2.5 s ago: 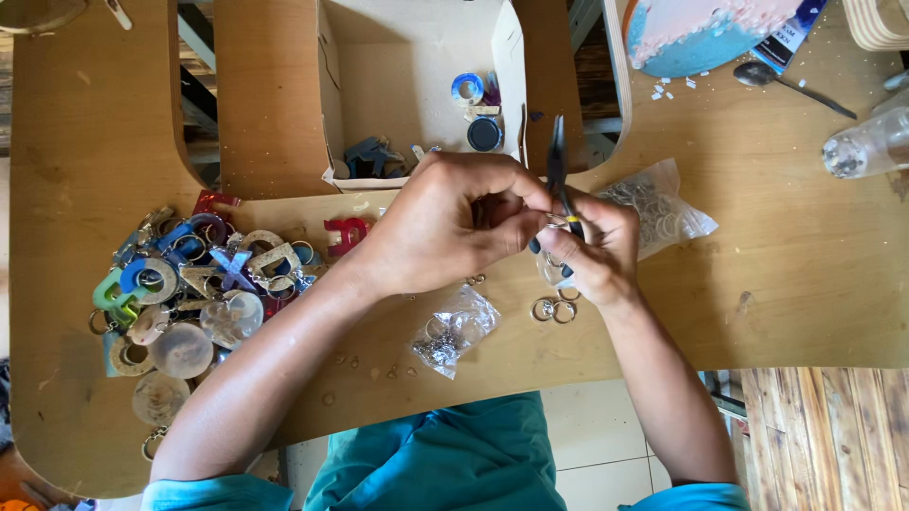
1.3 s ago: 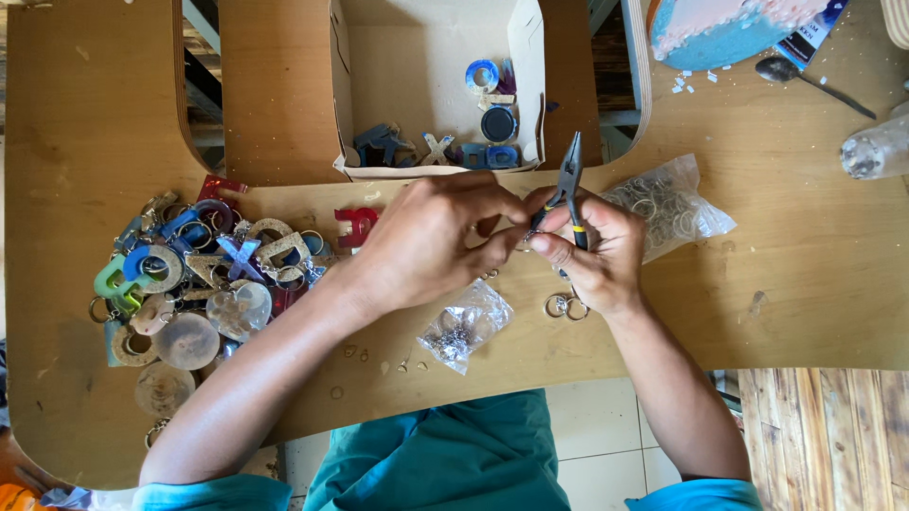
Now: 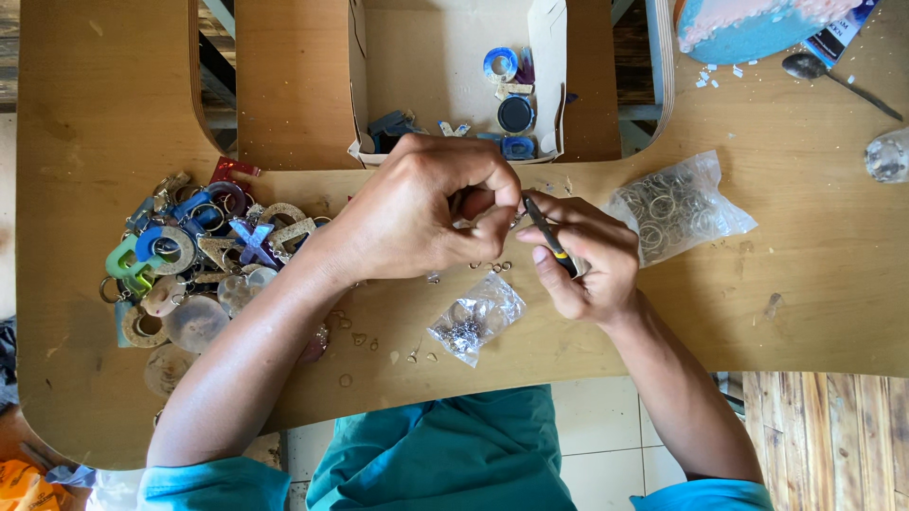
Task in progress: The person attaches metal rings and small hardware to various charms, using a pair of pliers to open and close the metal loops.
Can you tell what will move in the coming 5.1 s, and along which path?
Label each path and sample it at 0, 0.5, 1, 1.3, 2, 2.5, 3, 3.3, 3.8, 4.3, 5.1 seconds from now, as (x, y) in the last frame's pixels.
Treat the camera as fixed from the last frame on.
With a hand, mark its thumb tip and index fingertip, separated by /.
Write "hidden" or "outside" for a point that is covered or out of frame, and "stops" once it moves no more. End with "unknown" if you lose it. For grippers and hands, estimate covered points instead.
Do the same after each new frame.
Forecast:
black and yellow needle-nose pliers: (547, 234) (538, 237) (542, 249) (541, 249) (545, 243) (543, 251) (552, 254) (541, 259) (534, 263) (529, 267) (558, 244)
round navy and cream charm: hidden hidden hidden hidden hidden hidden hidden (477, 229) (486, 221) (497, 231) (512, 233)
metal key ring with chain: (514, 219) (465, 211) hidden hidden hidden hidden (514, 245) (502, 247) (490, 258) (494, 259) hidden
left hand: (509, 218)/(504, 216) (507, 205)/(498, 200) (506, 214)/(496, 216) (502, 221)/(492, 223) (516, 202)/(510, 210) (511, 224)/(496, 234) (464, 247)/(496, 195) (479, 233)/(525, 163) (465, 195)/(518, 182) (494, 193)/(531, 188) (509, 217)/(527, 190)
right hand: (536, 246)/(522, 240) (534, 251)/(519, 248) (544, 262)/(532, 262) (544, 256)/(542, 260) (542, 247)/(541, 252) (554, 249)/(545, 256) (557, 263)/(558, 265) (544, 289)/(551, 274) (538, 295)/(552, 280) (534, 299)/(545, 280) (556, 260)/(546, 253)

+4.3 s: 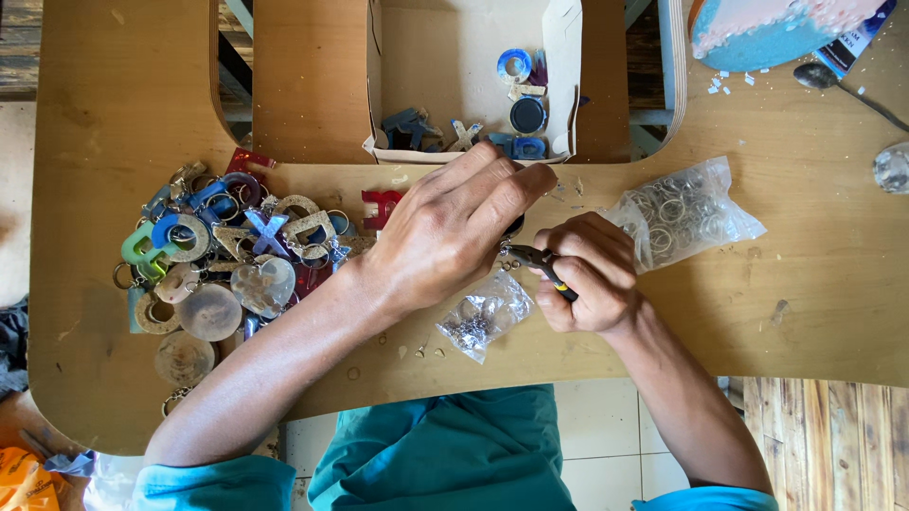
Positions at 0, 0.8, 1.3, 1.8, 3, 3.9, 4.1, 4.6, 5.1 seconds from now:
black and yellow needle-nose pliers: (541, 263) (570, 241) (569, 249) (564, 246) (562, 244) (595, 225) (632, 211) (644, 197) (642, 199)
round navy and cream charm: (513, 224) (527, 227) (535, 245) (533, 245) (533, 238) (239, 259) stops
metal key ring with chain: (504, 255) hidden hidden hidden hidden (315, 254) (315, 254) hidden hidden
left hand: (511, 186)/(549, 183) (525, 211)/(544, 185) (532, 217)/(535, 222) (524, 219)/(529, 227) (509, 229)/(517, 223) (217, 213)/(225, 219) (341, 158)/(338, 155) (435, 91)/(433, 112) (415, 127)/(416, 127)
right hand: (546, 293)/(556, 276) (568, 257)/(557, 250) (577, 253)/(573, 258) (572, 257)/(569, 256) (561, 261)/(557, 251) (582, 238)/(570, 234) (609, 234)/(605, 226) (614, 219)/(603, 218) (613, 219)/(602, 219)

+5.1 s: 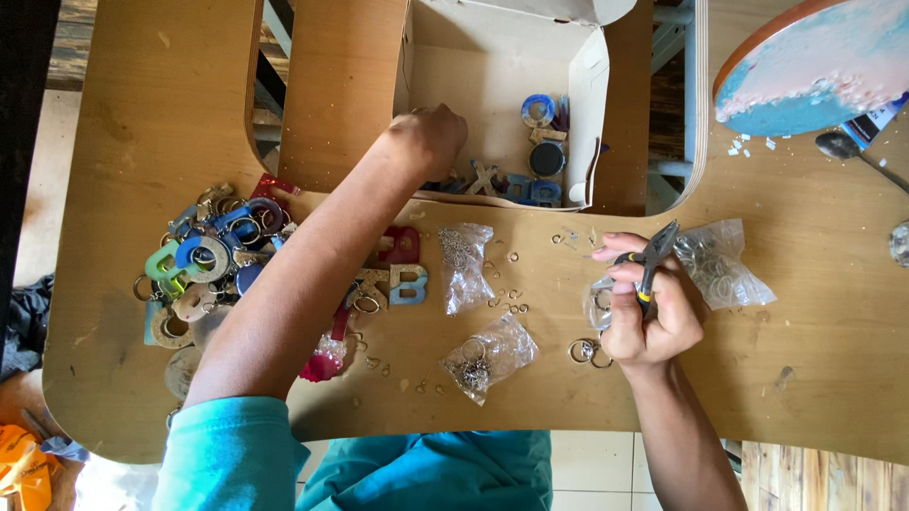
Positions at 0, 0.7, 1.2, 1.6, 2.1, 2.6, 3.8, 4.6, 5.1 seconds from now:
black and yellow needle-nose pliers: (650, 261) (733, 246) (772, 235) (772, 230) (766, 230) (758, 230) (602, 235) (605, 248) (595, 256)
metal key ring with chain: hidden hidden hidden hidden hidden hidden (566, 268) (558, 282) (555, 294)
left hand: (433, 153)/(435, 154) (450, 164)/(445, 153) (588, 212)/(594, 208) (600, 295)/(600, 303) (590, 294)/(586, 311) (593, 292)/(586, 306) (553, 269)/(553, 266) (547, 283)/(554, 277) (550, 295)/(552, 290)
right hand: (621, 278)/(610, 275) (691, 261)/(678, 256) (724, 252)/(714, 248) (725, 248)/(712, 247) (716, 247)/(703, 245) (713, 247)/(699, 245) (572, 277)/(572, 268) (559, 282)/(571, 277) (555, 298)/(568, 287)

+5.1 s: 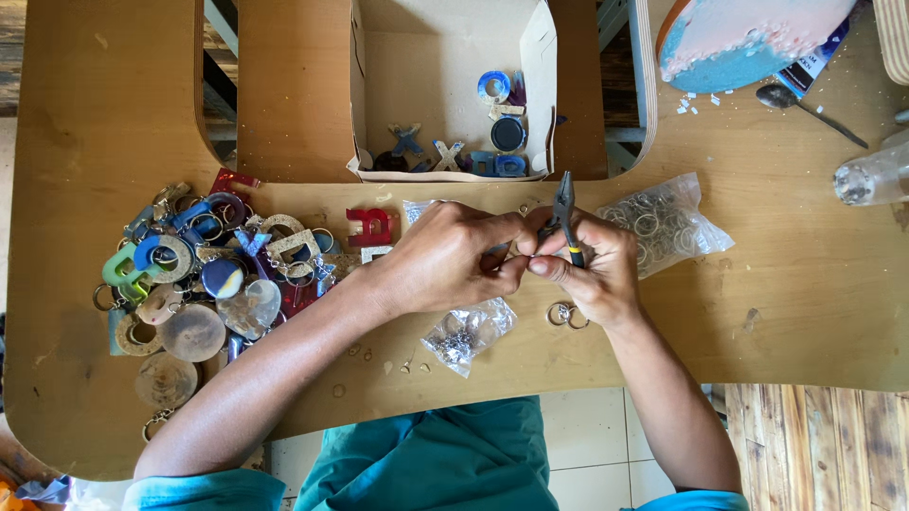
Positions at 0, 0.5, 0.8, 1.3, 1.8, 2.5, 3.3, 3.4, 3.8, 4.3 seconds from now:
black and yellow needle-nose pliers: (562, 217) (553, 218) (571, 208) (567, 212) (545, 242) (542, 256) (535, 253) (541, 245) (537, 251) (530, 254)
blue letter charm: hidden hidden (489, 248) (492, 243) (459, 219) (467, 232) (465, 223) (462, 219) (475, 204) (483, 221)
metal key ring with chain: (528, 257) (523, 262) (531, 251) (533, 250) (520, 219) hidden hidden hidden (515, 228) (513, 249)
left hand: (523, 257)/(524, 251) (516, 261)/(522, 252) (515, 250)/(522, 244) (529, 253)/(533, 244) (510, 223)/(512, 212) (518, 231)/(515, 231) (507, 222)/(507, 225) (508, 223)/(511, 223) (498, 215)/(525, 178) (508, 240)/(521, 166)
right hand: (530, 262)/(541, 251) (525, 261)/(531, 255) (536, 248)/(538, 244) (537, 249)/(540, 244) (533, 251)/(524, 241) (528, 260)/(527, 260) (527, 256)/(524, 257) (531, 253)/(526, 251) (524, 263)/(515, 259) (522, 271)/(520, 270)

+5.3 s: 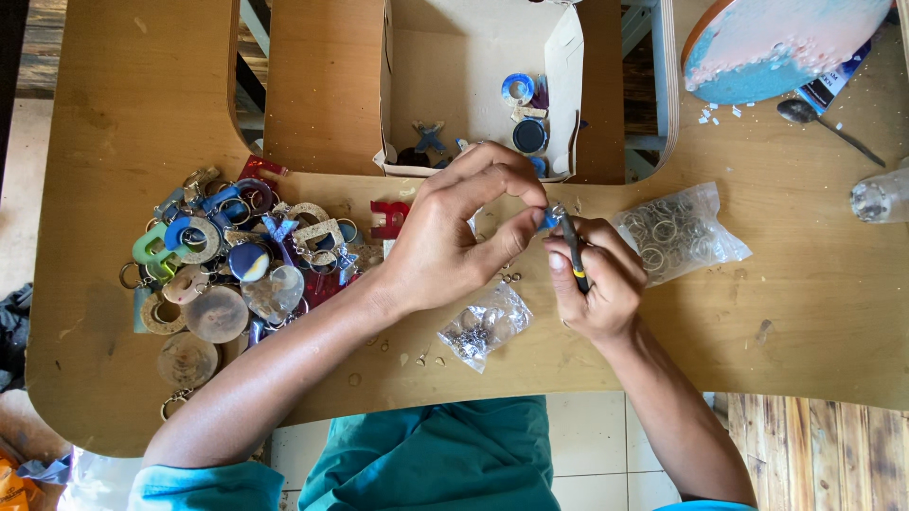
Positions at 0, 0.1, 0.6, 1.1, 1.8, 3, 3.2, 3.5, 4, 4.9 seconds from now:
black and yellow needle-nose pliers: (571, 244) (568, 247) (564, 255) (555, 257) (561, 265) (561, 265) (562, 263) (561, 263) (562, 263) (549, 254)
blue letter charm: (547, 220) (544, 226) (539, 243) (516, 237) (515, 236) (517, 241) (516, 245) (526, 247) (545, 250) (352, 250)
left hand: (539, 211)/(543, 205) (535, 212)/(542, 210) (522, 240)/(537, 229) (522, 236)/(527, 227) (527, 244)/(532, 233) (532, 244)/(533, 234) (535, 243)/(534, 236) (534, 244)/(534, 243) (563, 260)/(531, 244) (313, 281)/(314, 275)
right hand: (556, 257)/(553, 243) (555, 257)/(552, 245) (556, 257)/(566, 257) (544, 262)/(559, 260) (552, 271)/(553, 263) (556, 284)/(550, 275) (555, 282)/(549, 274) (553, 286)/(546, 277) (554, 290)/(537, 275) (536, 282)/(529, 271)

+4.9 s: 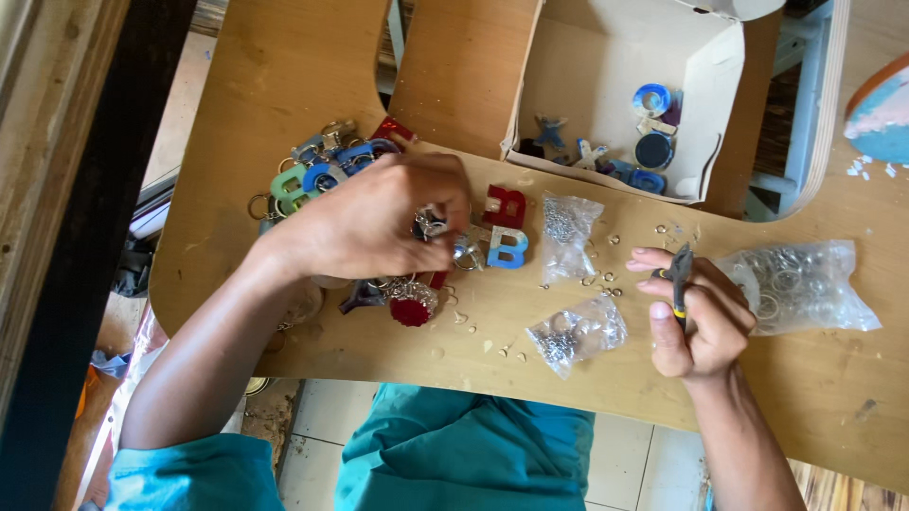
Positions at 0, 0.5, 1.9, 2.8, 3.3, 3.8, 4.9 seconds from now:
black and yellow needle-nose pliers: (679, 278) (677, 270) outside outside outside (833, 234) (769, 235)
blue letter charm: (478, 230) (393, 213) stops
blue and white ring-shaped charm: (650, 101) (650, 101) hidden hidden hidden (745, 266) (644, 249)
left hand: (441, 252)/(446, 246) (372, 202)/(375, 192) (651, 99)/(658, 102) (703, 305)/(685, 314) (705, 308)/(696, 317) (757, 299)/(772, 300) (665, 273)/(671, 269)
right hand: (662, 304)/(646, 291) (658, 298)/(645, 286) (875, 276)/(838, 265) (895, 264)/(848, 256) (893, 264)/(847, 255) (790, 274)/(769, 252) (720, 276)/(707, 268)

